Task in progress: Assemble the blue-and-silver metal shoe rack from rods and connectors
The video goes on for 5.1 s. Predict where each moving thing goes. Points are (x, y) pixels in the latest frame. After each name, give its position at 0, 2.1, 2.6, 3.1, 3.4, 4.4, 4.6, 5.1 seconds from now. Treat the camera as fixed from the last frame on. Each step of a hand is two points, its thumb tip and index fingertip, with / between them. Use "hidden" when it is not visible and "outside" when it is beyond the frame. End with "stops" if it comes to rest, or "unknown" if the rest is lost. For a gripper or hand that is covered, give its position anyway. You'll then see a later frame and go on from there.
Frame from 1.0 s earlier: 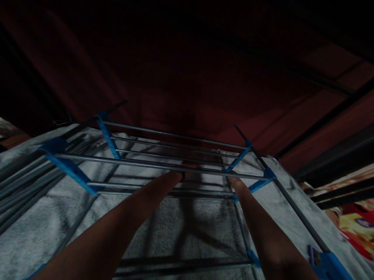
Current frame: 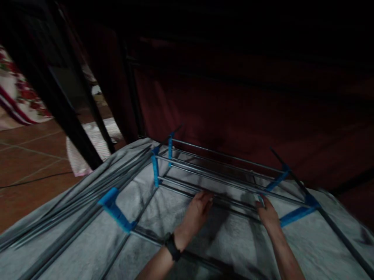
blue-and-silver shoe rack frame: (213, 198) (213, 198) (213, 198) (213, 198) (213, 198) (213, 198) (209, 198) (206, 195)
silver metal rod: hidden hidden hidden (194, 229) (197, 213) (199, 193) (201, 190) (206, 182)
right hand: (255, 199)/(255, 194) (231, 248)/(226, 228) (246, 240)/(241, 230) (275, 219)/(273, 217) (270, 209)/(270, 210) unknown

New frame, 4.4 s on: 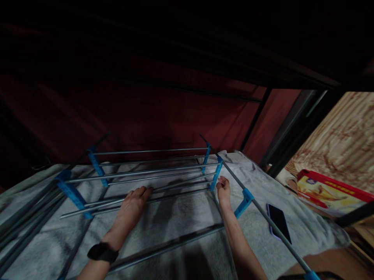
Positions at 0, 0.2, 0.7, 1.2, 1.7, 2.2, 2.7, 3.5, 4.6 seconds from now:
blue-and-silver shoe rack frame: (155, 197) (156, 197) (156, 196) (157, 200) (163, 202) (163, 202) (163, 202) hidden (161, 200)
silver metal rod: (143, 198) (145, 194) (149, 185) (151, 187) (158, 189) (156, 191) (152, 191) stops
left hand: (140, 198)/(151, 190) (153, 193)/(163, 186) (160, 186)/(168, 180) (161, 187)/(168, 182) (165, 188)/(169, 185) (171, 187)/(173, 184) (145, 214)/(149, 200) unknown

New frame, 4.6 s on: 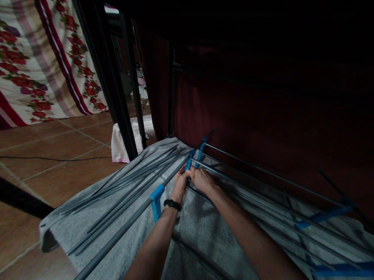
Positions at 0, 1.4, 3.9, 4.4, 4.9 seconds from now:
silver metal rod: (240, 203) (236, 197) (254, 205) stops
left hand: (191, 171)/(191, 168) (183, 157)/(188, 165) unknown
right hand: (188, 172)/(190, 171) (191, 173)/(190, 171) (239, 228)/(235, 211) unknown

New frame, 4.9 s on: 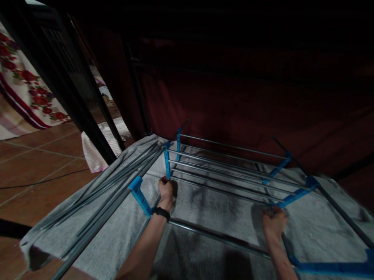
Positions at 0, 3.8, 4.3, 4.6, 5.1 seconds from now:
blue-and-silver shoe rack frame: (217, 191) (212, 186) (211, 186) (216, 190) (216, 189)
left hand: (171, 183)/(167, 178) (172, 177)/(170, 178) (171, 177)/(170, 178) (170, 179)/(166, 175) (190, 191)/(192, 192)
right hand: (268, 209)/(273, 206) (205, 188)/(203, 188) (219, 198)/(214, 187) (246, 211)/(241, 205) (247, 210)/(245, 212)

